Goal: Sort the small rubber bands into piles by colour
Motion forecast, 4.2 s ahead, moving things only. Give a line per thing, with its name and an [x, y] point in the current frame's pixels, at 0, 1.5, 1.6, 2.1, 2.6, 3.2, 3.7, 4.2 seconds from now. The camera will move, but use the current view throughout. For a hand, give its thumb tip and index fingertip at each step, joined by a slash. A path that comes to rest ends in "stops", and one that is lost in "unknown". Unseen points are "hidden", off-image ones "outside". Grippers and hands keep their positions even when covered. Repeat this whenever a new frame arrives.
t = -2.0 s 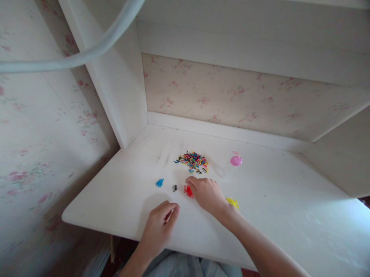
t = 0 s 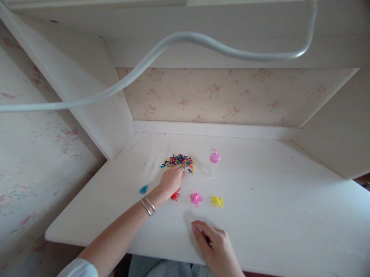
black rubber band: [181, 175] [181, 175] [181, 175] [181, 175] [181, 176] [180, 177] [181, 174] [170, 177]
black rubber band: [182, 169] [158, 191] [159, 191] hidden hidden hidden hidden hidden
left hand: [185, 173]/[183, 175] [157, 186]/[157, 192] [157, 187]/[157, 192] [151, 194]/[152, 197] [157, 197]/[155, 201] [157, 196]/[154, 193] [158, 193]/[157, 193] [150, 208]/[152, 206]
right hand: [196, 227]/[191, 231] [194, 226]/[190, 228] [194, 227]/[190, 229] [193, 220]/[190, 226] [185, 178]/[186, 177] [185, 176]/[185, 178] [184, 175]/[185, 178] [175, 177]/[175, 180]

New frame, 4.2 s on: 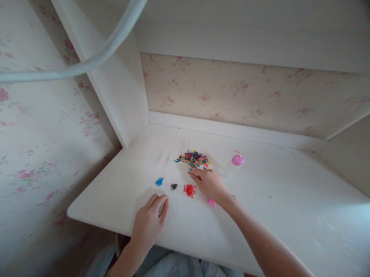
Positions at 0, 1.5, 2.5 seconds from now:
right hand: [193, 174]/[192, 176] [210, 168]/[209, 169] [204, 171]/[203, 174]

